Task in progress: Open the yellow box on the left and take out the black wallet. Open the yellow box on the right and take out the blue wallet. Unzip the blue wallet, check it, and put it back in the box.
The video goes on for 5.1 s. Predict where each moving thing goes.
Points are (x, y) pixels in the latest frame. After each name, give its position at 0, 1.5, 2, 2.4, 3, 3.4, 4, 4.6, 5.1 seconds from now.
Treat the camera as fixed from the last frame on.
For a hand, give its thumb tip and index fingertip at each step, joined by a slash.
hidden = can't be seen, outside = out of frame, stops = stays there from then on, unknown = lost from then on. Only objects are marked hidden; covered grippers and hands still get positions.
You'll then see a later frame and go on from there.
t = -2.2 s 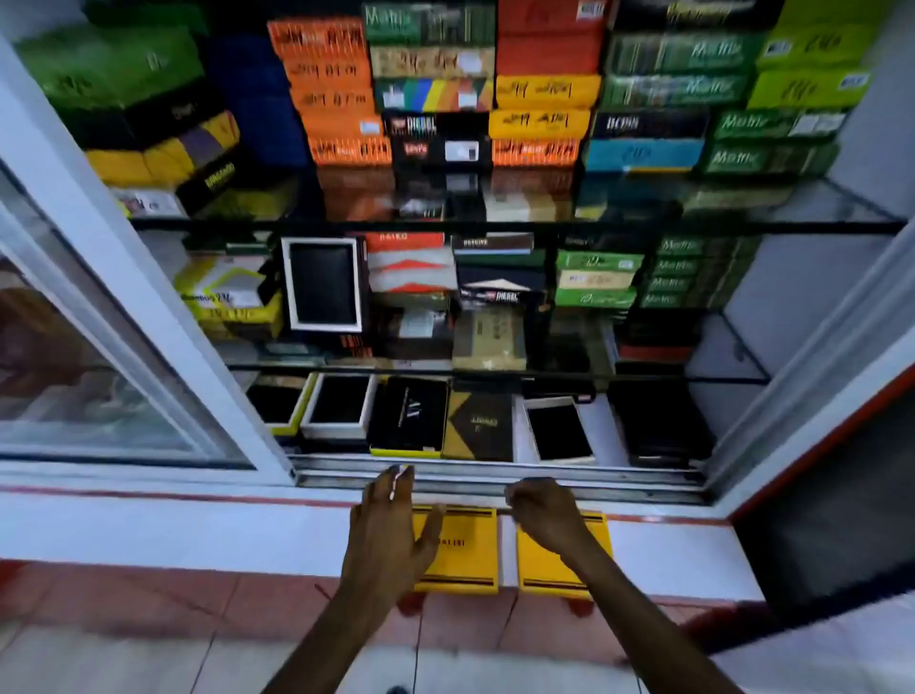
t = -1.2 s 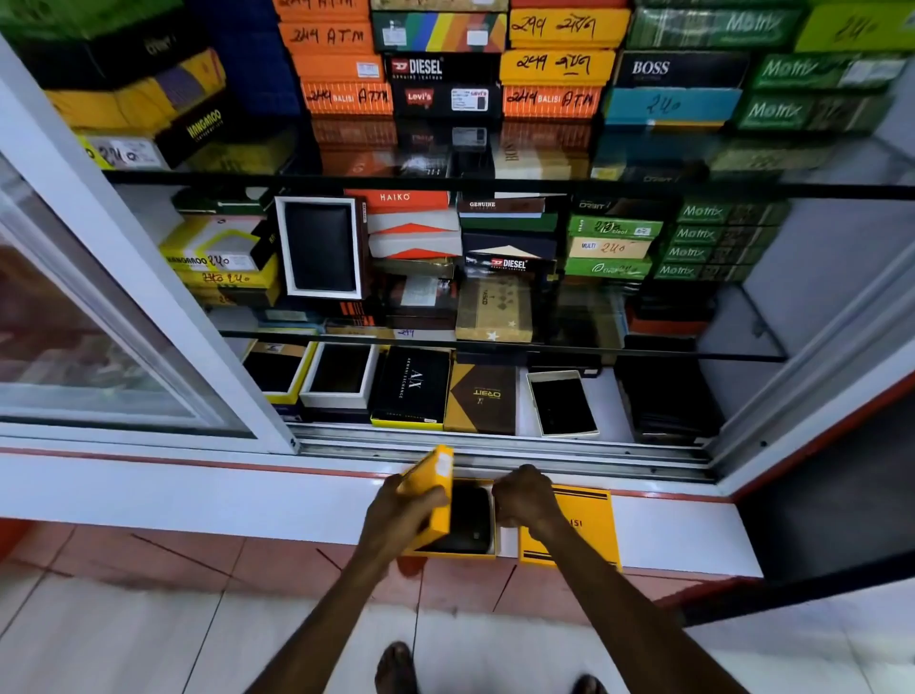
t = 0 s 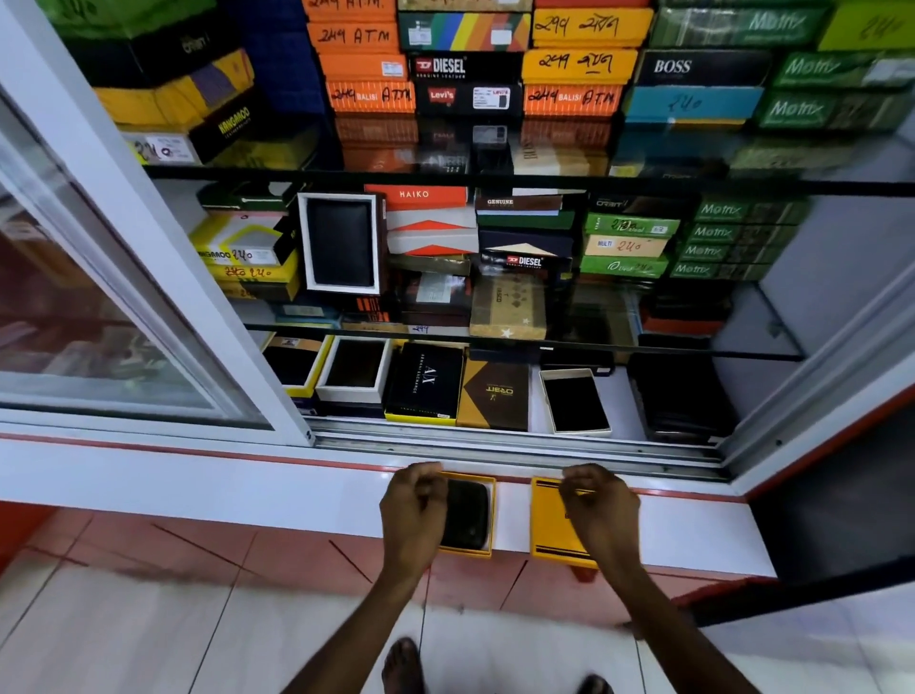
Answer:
yellow box lid: (572, 521) (551, 515) hidden hidden hidden hidden hidden hidden hidden
yellow box tray with white lining: hidden (609, 522) (588, 526) stops
blue zip wallet: hidden (604, 522) (584, 525) (585, 513) (545, 424) (539, 424) (530, 373) (559, 343) (549, 364)
left hand: (439, 479)/(444, 467) (539, 520)/(536, 504) (554, 509)/(563, 520) (552, 495)/(554, 499) (573, 419)/(567, 396) (560, 403)/(561, 387) (519, 338)/(516, 347) (535, 328)/(534, 329) (512, 354)/(515, 358)
right hand: (566, 486)/(563, 480) (661, 528)/(660, 513) (606, 496)/(612, 509) (609, 503)/(622, 499) (607, 409)/(605, 356) (587, 404)/(581, 375) (615, 386)/(613, 387) (581, 406)/(577, 403) (631, 381)/(628, 378)

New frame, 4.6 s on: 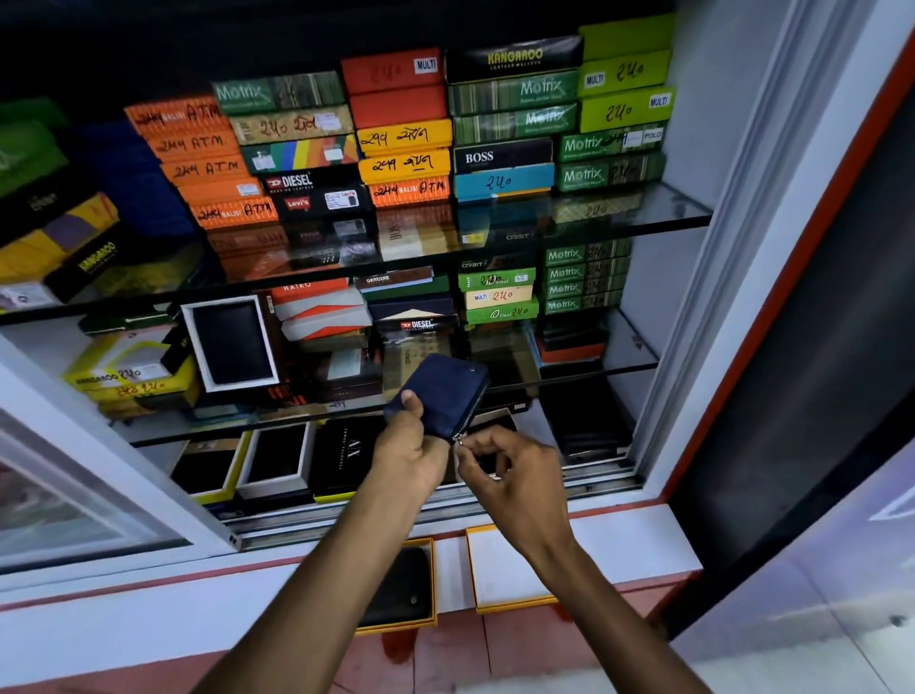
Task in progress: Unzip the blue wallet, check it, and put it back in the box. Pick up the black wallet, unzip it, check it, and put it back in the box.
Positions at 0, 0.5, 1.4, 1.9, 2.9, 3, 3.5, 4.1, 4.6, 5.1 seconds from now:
yellow box tray with white lining: (515, 567) (515, 567) (515, 567) (515, 567) (517, 561) (515, 554) (476, 369) (473, 309) stops
blue zip wallet: (440, 398) (433, 419) (449, 450) (480, 466) (516, 561) (514, 554) (477, 371) (473, 310) stops
left hand: (419, 387)/(424, 387) (401, 416)/(408, 419) (413, 434)/(425, 430) (420, 499)/(428, 496) (486, 558)/(478, 554) (482, 551)/(470, 542) (433, 373)/(415, 346) (441, 336)/(413, 307) (344, 568)/(332, 562) (350, 593)/(341, 617)
right hand: (461, 453)/(461, 450) (498, 421)/(498, 418) (513, 408)/(494, 439) (530, 476)/(525, 459) (553, 552)/(558, 541) (554, 544)/(556, 532) (528, 371)/(529, 349) (513, 320)/(525, 291) (423, 554)/(416, 558) (392, 560)/(413, 553)

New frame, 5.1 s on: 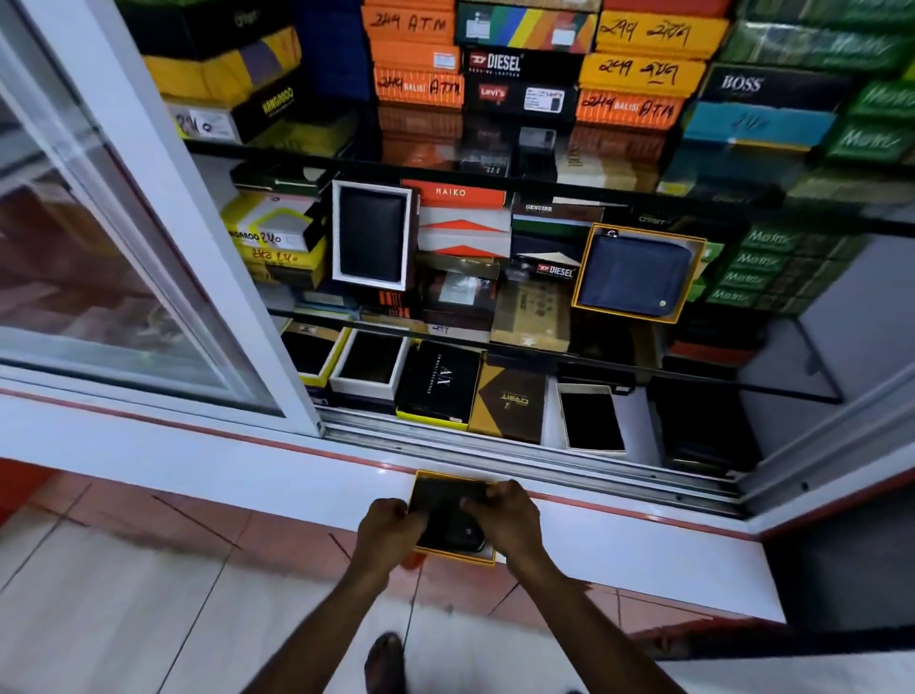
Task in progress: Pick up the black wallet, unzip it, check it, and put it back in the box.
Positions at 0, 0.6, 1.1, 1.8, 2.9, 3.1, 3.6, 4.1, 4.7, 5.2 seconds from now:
yellow box tray with white lining: (455, 518) (455, 518) (455, 518) (455, 518) (455, 518) (455, 518) (455, 518) (455, 518) (455, 518) (470, 454)
black zip wallet: (450, 515) (473, 453) (475, 448) (528, 364) (558, 420) (580, 469) (549, 397) (490, 452) (454, 513) (468, 454)
left hand: (426, 516)/(413, 535) (461, 431)/(470, 416) (484, 415)/(501, 397) (496, 357)/(503, 362) (537, 394)/(552, 382) (572, 425)/(583, 423) (515, 385)/(521, 364) (450, 465)/(459, 450) (433, 498)/(424, 495) (431, 446)/(423, 427)
right hand: (467, 498)/(485, 498) (526, 420)/(520, 391) (533, 399)/(521, 388) (590, 402)/(580, 403) (635, 372)/(624, 363) (581, 375)/(569, 366) (618, 414)/(599, 397) (544, 474)/(546, 458) (488, 509)/(489, 511) (523, 462)/(525, 447)

